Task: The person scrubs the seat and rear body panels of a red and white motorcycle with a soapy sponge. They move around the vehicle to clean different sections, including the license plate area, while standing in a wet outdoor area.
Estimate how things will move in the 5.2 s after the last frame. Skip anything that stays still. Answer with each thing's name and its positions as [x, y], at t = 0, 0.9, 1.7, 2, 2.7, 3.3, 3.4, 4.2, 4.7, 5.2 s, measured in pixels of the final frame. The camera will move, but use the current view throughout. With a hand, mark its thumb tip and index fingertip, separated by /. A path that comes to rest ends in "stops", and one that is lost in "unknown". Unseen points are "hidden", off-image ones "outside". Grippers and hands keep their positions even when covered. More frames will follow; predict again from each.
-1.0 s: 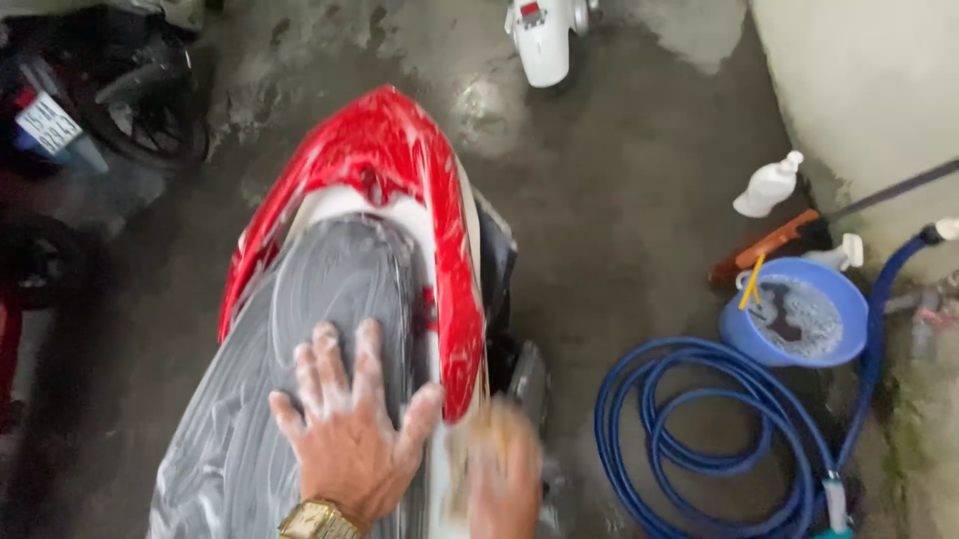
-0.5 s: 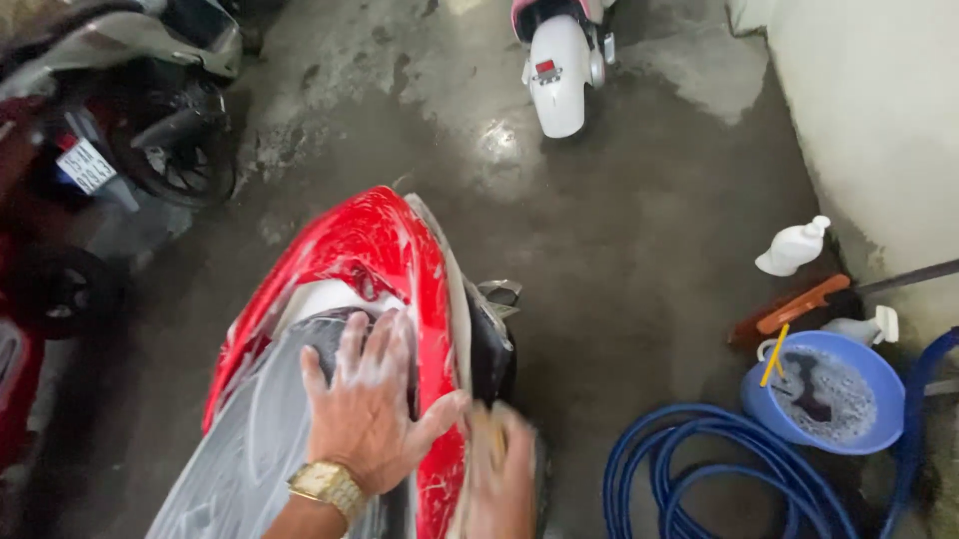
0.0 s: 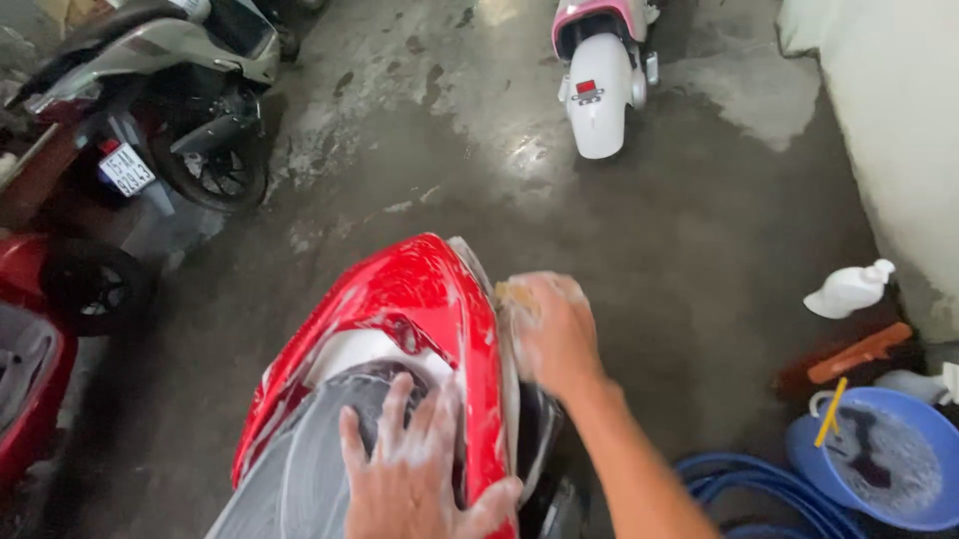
soapy yellow sponge: [517, 304] [452, 232] [285, 344] [228, 417] [458, 274] [433, 247] [425, 253] [401, 275] [492, 332] [473, 344]
left hand: [520, 491]/[452, 382] [518, 456]/[457, 379] [456, 410]/[463, 383] [483, 401]/[489, 383] [446, 386]/[409, 336] [373, 272]/[375, 309] [365, 274]/[370, 316] [356, 277]/[368, 293] [365, 287]/[371, 306] [364, 259]/[374, 269]
right hand: [516, 310]/[513, 285] [431, 242]/[444, 226] [283, 338]/[279, 324] [202, 422]/[238, 427] [448, 257]/[470, 232] [426, 249]/[425, 247] [418, 263]/[424, 261] [378, 282]/[388, 289] [455, 331]/[449, 342] [478, 337]/[472, 337]

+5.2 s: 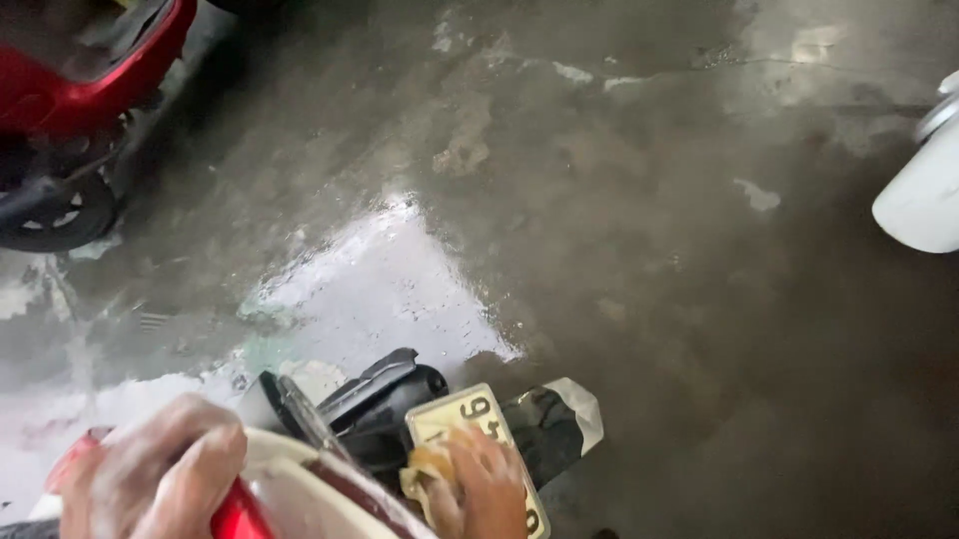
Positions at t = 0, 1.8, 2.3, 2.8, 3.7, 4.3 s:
soapy yellow sponge: [430, 473] [538, 408] [431, 491] outside outside outside
left hand: [224, 450]/[238, 468] [502, 535]/[481, 513] outside outside outside outside
right hand: [439, 479]/[443, 449] [539, 404]/[540, 399] [460, 463]/[452, 449] outside/[467, 534] outside outside

